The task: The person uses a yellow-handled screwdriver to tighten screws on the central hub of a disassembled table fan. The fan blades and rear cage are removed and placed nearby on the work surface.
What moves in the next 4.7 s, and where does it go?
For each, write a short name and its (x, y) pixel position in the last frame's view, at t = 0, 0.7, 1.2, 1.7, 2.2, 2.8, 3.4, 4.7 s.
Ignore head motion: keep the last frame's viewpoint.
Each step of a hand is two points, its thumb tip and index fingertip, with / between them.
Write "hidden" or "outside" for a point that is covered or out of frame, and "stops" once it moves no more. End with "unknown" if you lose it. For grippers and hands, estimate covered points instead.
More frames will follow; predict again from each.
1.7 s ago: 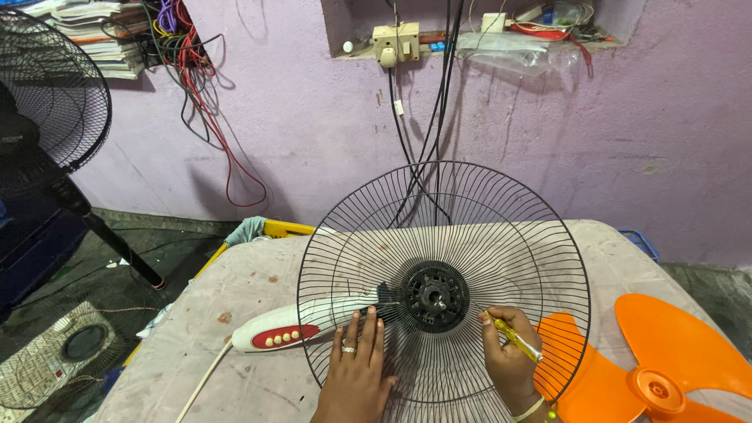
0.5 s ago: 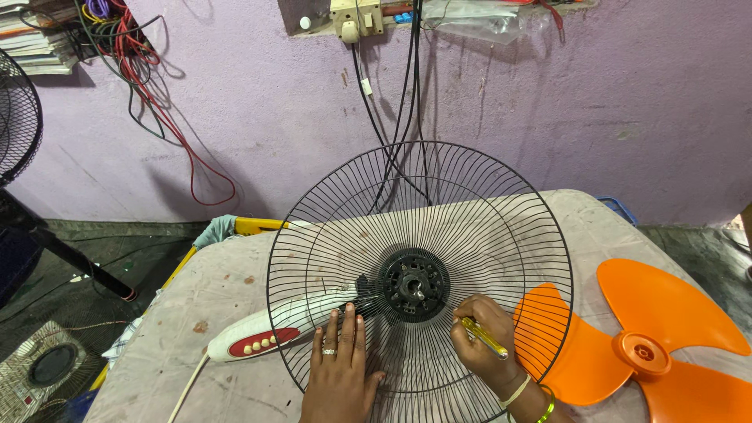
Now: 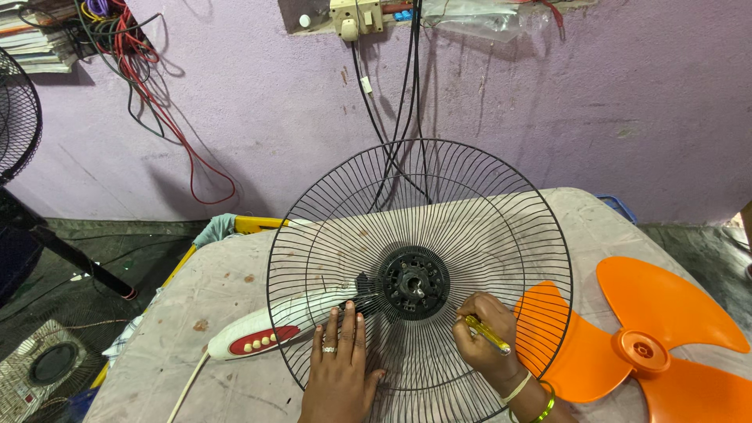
yellow-handled screwdriver: (481, 329) (480, 332) (472, 330) (473, 326) (470, 303) (492, 293) (470, 271) (460, 278)
right hand: (464, 318)/(465, 313) (463, 318)/(463, 314) (460, 319)/(459, 316) (460, 315)/(461, 313) (455, 304)/(456, 300) (464, 291)/(463, 292) (449, 274)/(446, 272) (439, 275)/(442, 270)

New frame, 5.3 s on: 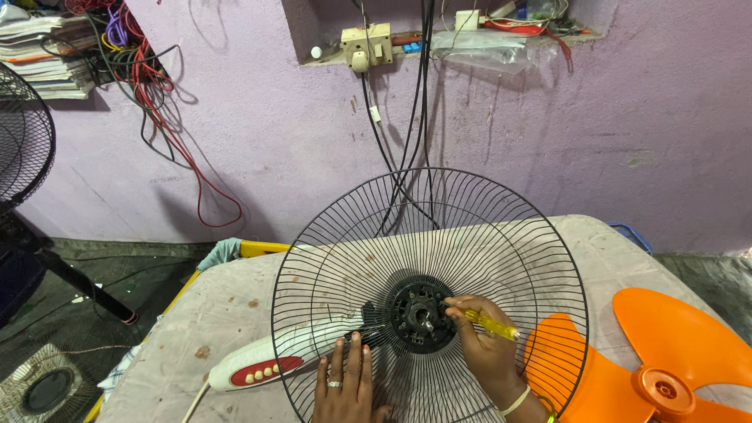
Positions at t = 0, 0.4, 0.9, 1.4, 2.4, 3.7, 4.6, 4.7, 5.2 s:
yellow-handled screwdriver: (483, 320) (491, 330) (477, 328) (477, 336) (458, 341) (500, 287) (476, 300) (471, 298) (442, 305)
right hand: (450, 310)/(455, 305) (464, 308)/(457, 301) (452, 343)/(456, 339) (450, 343)/(451, 340) (444, 346)/(441, 340) (481, 300)/(508, 264) (472, 306)/(499, 278) (470, 307)/(487, 288) (448, 314)/(454, 298)

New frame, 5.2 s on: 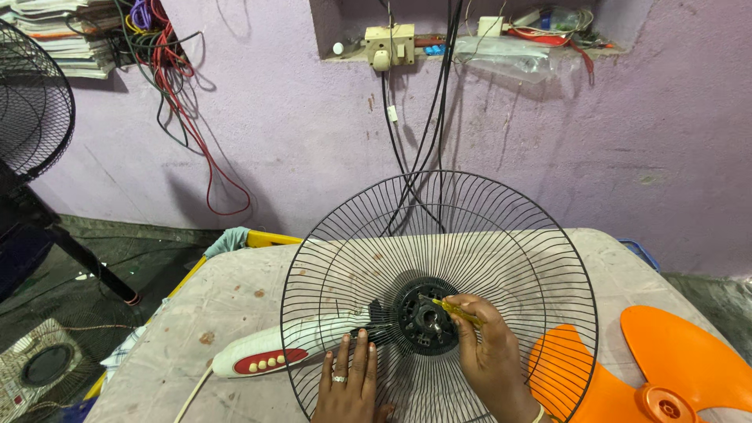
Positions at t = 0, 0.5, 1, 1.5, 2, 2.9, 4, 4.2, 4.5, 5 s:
yellow-handled screwdriver: (450, 309) (442, 308) (440, 313) (484, 310) (421, 338) (417, 335) (442, 334) (454, 333) (441, 348) (425, 347)
right hand: (455, 318)/(463, 303) (450, 321)/(455, 309) (444, 323)/(454, 309) (480, 317)/(508, 306) (428, 353)/(433, 349) (424, 351)/(423, 339) (436, 348)/(451, 338) (456, 350)/(466, 336) (449, 365)/(452, 344) (431, 360)/(427, 337)

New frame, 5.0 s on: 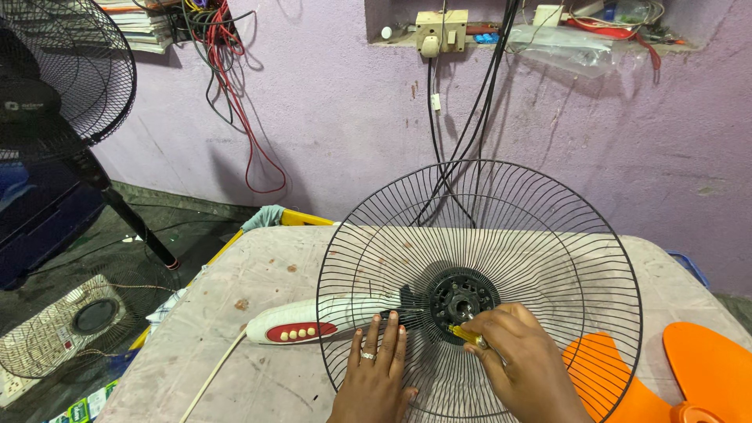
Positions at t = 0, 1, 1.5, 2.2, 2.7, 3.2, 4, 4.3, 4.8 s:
yellow-handled screwdriver: (463, 334) (487, 347) (560, 362) outside hidden hidden (577, 290) (543, 274) (514, 279)
left hand: (420, 395)/(400, 332) (419, 395)/(399, 332) (417, 401)/(395, 336) (422, 412)/(399, 338) (435, 383)/(413, 339) (509, 366)/(498, 347) (503, 359)/(497, 337) (495, 357)/(497, 337) (516, 388)/(500, 334)
right hand: (468, 347)/(465, 324) (487, 358)/(506, 358) (562, 395)/(616, 400) (490, 419)/(499, 408) outside/(515, 420) (550, 378)/(550, 365) (576, 310)/(599, 293) (545, 266)/(544, 263) (513, 276)/(511, 272)

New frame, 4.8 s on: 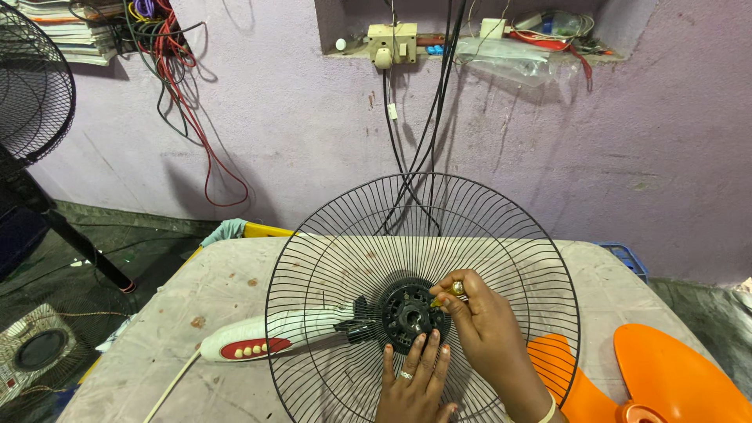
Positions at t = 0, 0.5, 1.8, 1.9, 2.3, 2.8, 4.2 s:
yellow-handled screwdriver: (444, 297) (434, 307) (420, 315) (418, 316) (416, 328) stops
left hand: (459, 403)/(443, 349) (458, 401)/(442, 350) (430, 378)/(404, 329) stops
right hand: (443, 294)/(442, 290) (420, 306)/(436, 303) (416, 337)/(413, 331) (413, 337)/(411, 332) (407, 351)/(411, 327) (397, 345)/(414, 333) (409, 340)/(413, 333)

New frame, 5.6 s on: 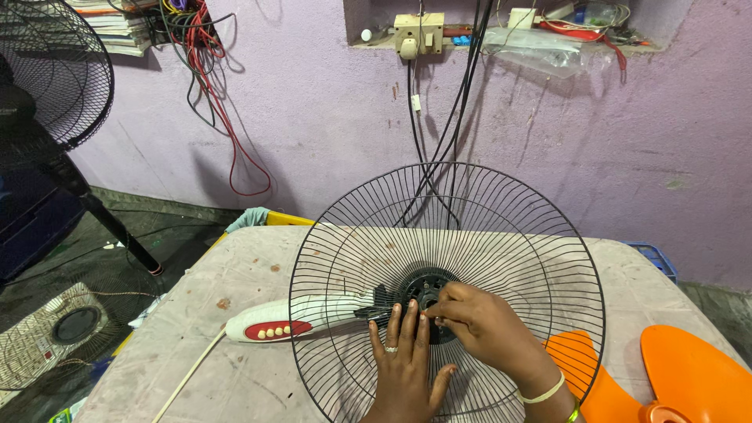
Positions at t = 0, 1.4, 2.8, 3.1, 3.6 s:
yellow-handled screwdriver: (436, 314) (437, 316) (439, 313) (462, 292) (441, 307)
right hand: (442, 323)/(428, 312) (445, 310)/(431, 305) (435, 325)/(439, 308) (461, 302)/(457, 281) (454, 310)/(441, 302)

